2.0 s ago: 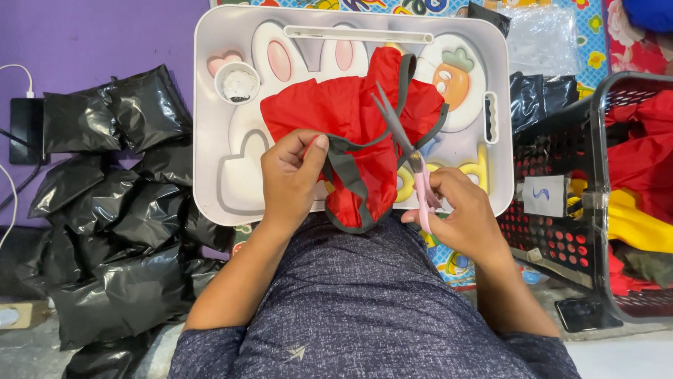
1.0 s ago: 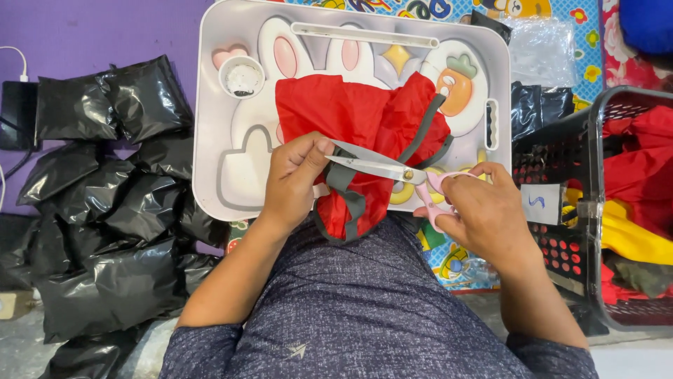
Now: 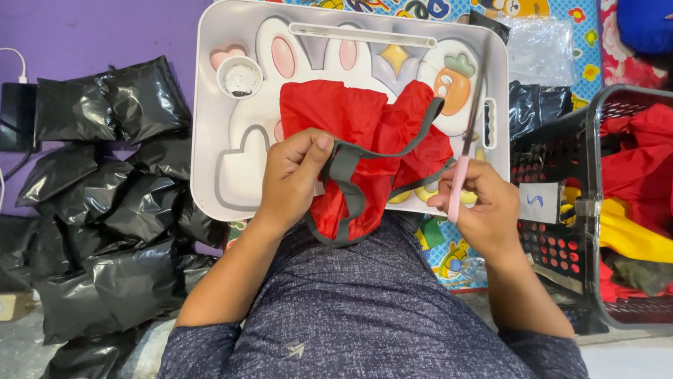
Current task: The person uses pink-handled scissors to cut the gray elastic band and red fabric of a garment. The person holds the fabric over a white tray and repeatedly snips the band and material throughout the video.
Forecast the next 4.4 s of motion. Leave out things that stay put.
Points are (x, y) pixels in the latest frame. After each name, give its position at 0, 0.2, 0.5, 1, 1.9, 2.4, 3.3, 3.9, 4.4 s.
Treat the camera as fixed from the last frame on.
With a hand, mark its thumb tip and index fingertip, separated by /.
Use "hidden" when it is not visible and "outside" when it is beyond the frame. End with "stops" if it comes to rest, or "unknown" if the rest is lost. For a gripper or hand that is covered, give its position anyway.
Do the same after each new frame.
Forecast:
pink-handled scissors: (467, 142) (462, 129) (449, 98) (489, 108) (542, 117) (532, 130) (441, 127) (455, 130) (477, 94)
red garment with gray elastic band: (363, 137) (362, 135) (363, 133) (363, 106) (368, 101) (381, 92) (396, 88) (385, 86) (373, 108)
left hand: (326, 136)/(338, 168) (344, 146)/(361, 143) (377, 176)/(377, 146) (318, 153)/(328, 155) (330, 123)/(338, 128) (338, 142)/(337, 122) (376, 151)/(359, 129) (406, 160)/(388, 157) (398, 158)/(400, 151)
right hand: (427, 194)/(444, 179) (404, 192)/(427, 162) (389, 145)/(409, 144) (416, 136)/(436, 139) (466, 128)/(485, 136) (434, 156)/(474, 155) (394, 154)/(420, 150) (397, 157)/(420, 150) (409, 153)/(430, 144)

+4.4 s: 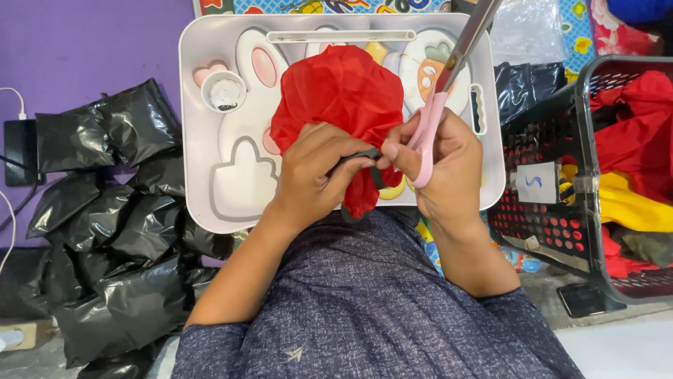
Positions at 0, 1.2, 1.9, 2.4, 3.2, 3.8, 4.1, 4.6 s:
pink-handled scissors: (446, 79) (405, 171) (401, 173) (401, 170) (405, 169) (417, 168) (421, 168) (425, 166)
red garment with gray elastic band: (341, 105) (323, 94) (319, 89) (318, 89) (316, 86) (308, 86) stops
left hand: (371, 153)/(374, 146) (334, 135)/(335, 124) (323, 127)/(324, 116) (330, 132)/(323, 118) (323, 134)/(310, 137) (318, 132)/(315, 142) (316, 131)/(321, 148) (317, 136)/(326, 150)
right hand: (383, 147)/(405, 135) (397, 209)/(422, 194) (402, 204)/(422, 200) (404, 202)/(422, 201) (410, 196)/(428, 194) (417, 201)/(440, 197) (432, 201)/(448, 195) (448, 201)/(456, 188)

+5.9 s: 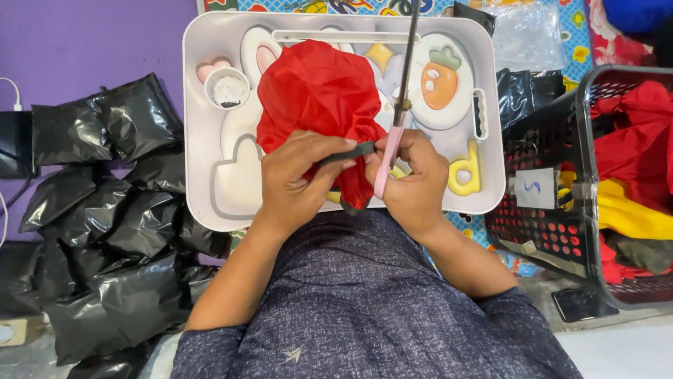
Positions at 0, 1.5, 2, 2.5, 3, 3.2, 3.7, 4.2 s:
pink-handled scissors: (402, 107) (426, 189) (424, 190) (406, 192) (434, 175) (431, 157) (393, 138) (479, 120)
red garment with gray elastic band: (321, 105) (316, 96) (315, 97) (313, 104) (312, 109) (312, 108) (316, 108) (337, 98)
left hand: (351, 156)/(351, 148) (327, 149)/(321, 161) (322, 151)/(321, 163) (316, 148)/(319, 167) (326, 151)/(326, 166) (325, 150)/(319, 163) (340, 154)/(335, 172) (282, 136)/(293, 159)
right hand: (370, 150)/(382, 146) (444, 223)/(464, 207) (443, 228)/(463, 208) (419, 226)/(436, 212) (428, 216)/(451, 204) (406, 211)/(426, 192) (355, 167)/(379, 152) (410, 142)/(434, 138)

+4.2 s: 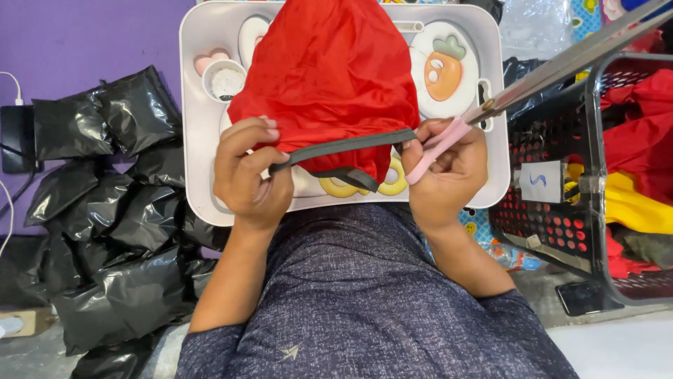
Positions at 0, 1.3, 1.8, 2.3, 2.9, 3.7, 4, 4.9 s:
pink-handled scissors: (484, 109) (482, 85) (480, 107) (391, 118) (500, 78) (486, 91) (488, 88) (403, 156)
red garment with gray elastic band: (331, 89) (329, 93) (323, 105) (313, 102) (340, 88) (336, 86) (332, 93) (328, 92)
left hand: (275, 131)/(287, 155) (283, 124)/(281, 158) (279, 126)/(279, 158) (296, 129)/(306, 164) (249, 101)/(245, 101) (280, 127)/(276, 102) (267, 125)/(275, 125) (303, 127)/(261, 104)
right hand: (410, 134)/(436, 129) (410, 123)/(433, 120) (402, 155)/(438, 138) (369, 142)/(380, 138) (436, 97)/(455, 98) (416, 113)/(436, 113) (419, 115)/(444, 115) (404, 182)/(428, 177)

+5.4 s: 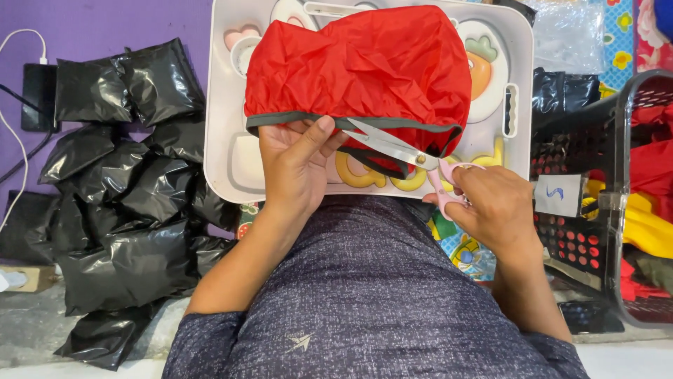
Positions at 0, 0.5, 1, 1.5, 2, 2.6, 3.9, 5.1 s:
pink-handled scissors: (423, 160) (423, 157) (424, 156) (420, 158) (423, 161) (409, 89) (502, 93) (476, 111)
red garment with gray elastic band: (360, 81) (357, 82) (359, 82) (361, 81) (360, 81) (367, 80) (348, 70) (367, 66)
left hand: (329, 118)/(297, 98) (327, 123)/(299, 98) (327, 126)/(304, 96) (325, 126)/(303, 96) (321, 124)/(302, 99) (341, 131)/(342, 115) (222, 119)/(247, 112) (305, 105)/(317, 70)
right hand: (435, 188)/(453, 180) (447, 178)/(458, 175) (450, 175)/(459, 167) (443, 176)/(454, 169) (432, 182)/(448, 178) (388, 126)/(418, 128) (440, 141)/(453, 128) (424, 171)/(449, 150)

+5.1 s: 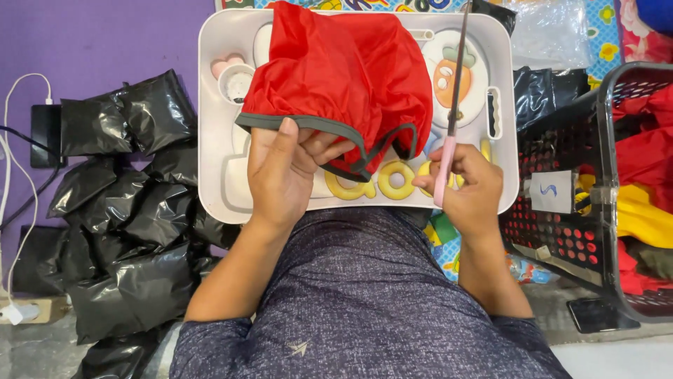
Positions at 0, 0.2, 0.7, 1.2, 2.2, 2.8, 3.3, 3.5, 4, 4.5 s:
pink-handled scissors: (453, 118) (434, 160) (428, 148) (451, 155) (399, 155) (402, 153) (399, 154) (402, 154) (410, 152) (436, 158)
left hand: (286, 124)/(296, 92) (318, 132)/(318, 111) (310, 117)/(316, 101) (297, 112)/(303, 100) (300, 125)/(305, 90) (304, 132)/(318, 107) (309, 135)/(320, 108) (313, 137)/(323, 112) (304, 132)/(327, 126) (306, 130)/(325, 126)
right hand: (409, 178)/(432, 157) (420, 185)/(445, 184) (446, 176)/(459, 180) (457, 188)/(479, 189) (405, 187)/(427, 188) (404, 177)/(431, 184) (400, 176)/(427, 185) (401, 174)/(429, 179) (422, 157)/(442, 168) (422, 174)/(453, 177)

